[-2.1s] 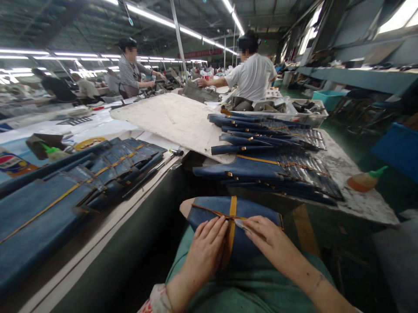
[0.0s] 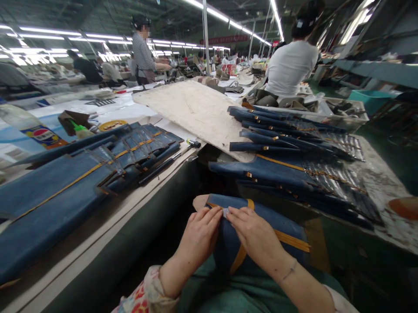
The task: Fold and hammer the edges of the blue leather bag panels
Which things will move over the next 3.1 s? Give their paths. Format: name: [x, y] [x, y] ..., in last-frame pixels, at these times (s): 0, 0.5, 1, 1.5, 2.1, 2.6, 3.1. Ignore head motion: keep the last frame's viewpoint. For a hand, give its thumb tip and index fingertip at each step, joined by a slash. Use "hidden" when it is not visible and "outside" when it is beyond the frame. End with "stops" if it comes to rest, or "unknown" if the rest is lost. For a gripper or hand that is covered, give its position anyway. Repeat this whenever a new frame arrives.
small mallet with metal handle: [185, 151] [185, 151] [185, 151] [184, 152] [221, 218] [224, 221] [235, 231]
small pale grey pressing tool: [226, 213] [211, 205] [248, 227] [257, 237] [270, 247] stops
left hand: [216, 225]/[224, 212] [203, 216]/[207, 204] [203, 208]/[206, 205] [174, 164]/[170, 166] [201, 246]/[202, 246] [205, 244]/[205, 247] [215, 251]/[215, 251]
right hand: [237, 223]/[225, 214] [217, 214]/[208, 206] [267, 247]/[249, 229] [273, 259]/[258, 241] [289, 272]/[269, 249] [290, 273]/[270, 249] [291, 275]/[271, 250]

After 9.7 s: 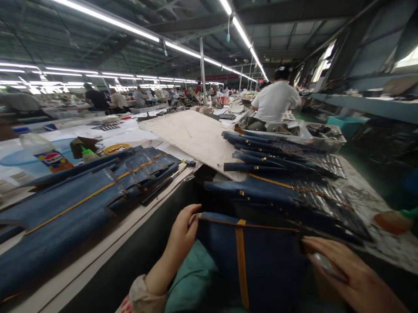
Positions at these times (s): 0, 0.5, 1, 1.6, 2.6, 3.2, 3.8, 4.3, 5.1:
blue leather panel with yellow seams: [245, 258] [244, 247] [243, 245] [242, 245] [245, 246] [243, 251] [243, 247] [243, 247] [242, 253]
small pale grey pressing tool: [323, 263] outside [311, 269] [318, 261] [258, 244] [252, 247] [249, 245] [246, 241] [255, 246]
left hand: [197, 218]/[201, 208] [261, 263]/[278, 251] [264, 264]/[273, 253] [300, 279]/[300, 262] [247, 254]/[255, 243] [239, 268]/[246, 248] [238, 253]/[245, 247] [236, 256]/[244, 245] [239, 256]/[246, 246]
right hand: [312, 264]/[303, 248] [314, 305]/[301, 285] [302, 260]/[294, 248] [320, 270]/[312, 251] [267, 262]/[257, 245] [262, 259]/[253, 249] [258, 253]/[247, 246] [257, 252]/[246, 239] [270, 257]/[254, 246]

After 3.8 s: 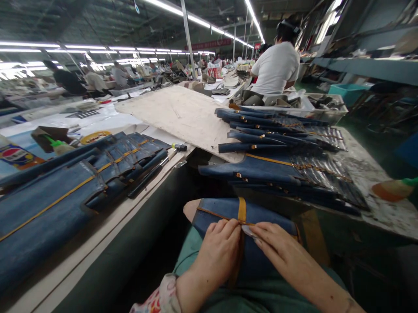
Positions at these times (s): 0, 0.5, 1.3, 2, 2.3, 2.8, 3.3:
small pale grey pressing tool: [248, 230] [244, 227] [255, 230] [224, 218] [206, 213] [219, 217] [236, 226]
left hand: [236, 239]/[243, 232] [234, 241]/[243, 230] [237, 243]/[245, 231] [213, 233]/[221, 218] [198, 227]/[205, 213] [188, 221]/[192, 210] [157, 175]/[155, 173]
right hand: [258, 239]/[246, 231] [256, 237]/[244, 224] [271, 241]/[253, 230] [234, 227]/[222, 219] [215, 221]/[205, 215] [230, 225]/[216, 218] [257, 243]/[237, 227]

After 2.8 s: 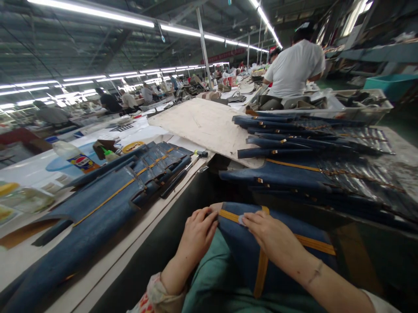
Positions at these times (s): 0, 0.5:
small pale grey pressing tool: [242, 220] [260, 229]
left hand: [213, 221]/[216, 211] [184, 178]/[181, 176]
right hand: [254, 228]/[239, 220] [284, 249]/[261, 231]

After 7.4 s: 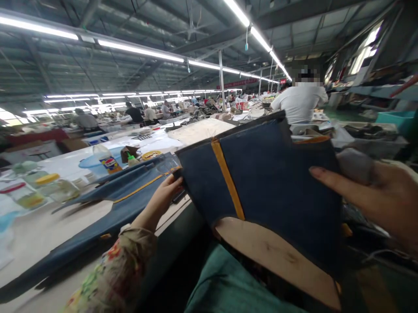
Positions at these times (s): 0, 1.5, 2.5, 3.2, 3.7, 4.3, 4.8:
blue leather panel with yellow seams: [261, 183] [269, 254] [268, 251] [269, 250] [269, 252] [269, 256] [270, 257]
small pale grey pressing tool: [354, 165] outside [384, 295] [316, 266] [280, 248] [278, 249] [277, 250]
right hand: [317, 175]/[313, 172] outside/[341, 299] [381, 298]/[367, 274] [330, 282]/[313, 264] [287, 261]/[277, 247] [285, 257]/[274, 248] [284, 259]/[273, 252]

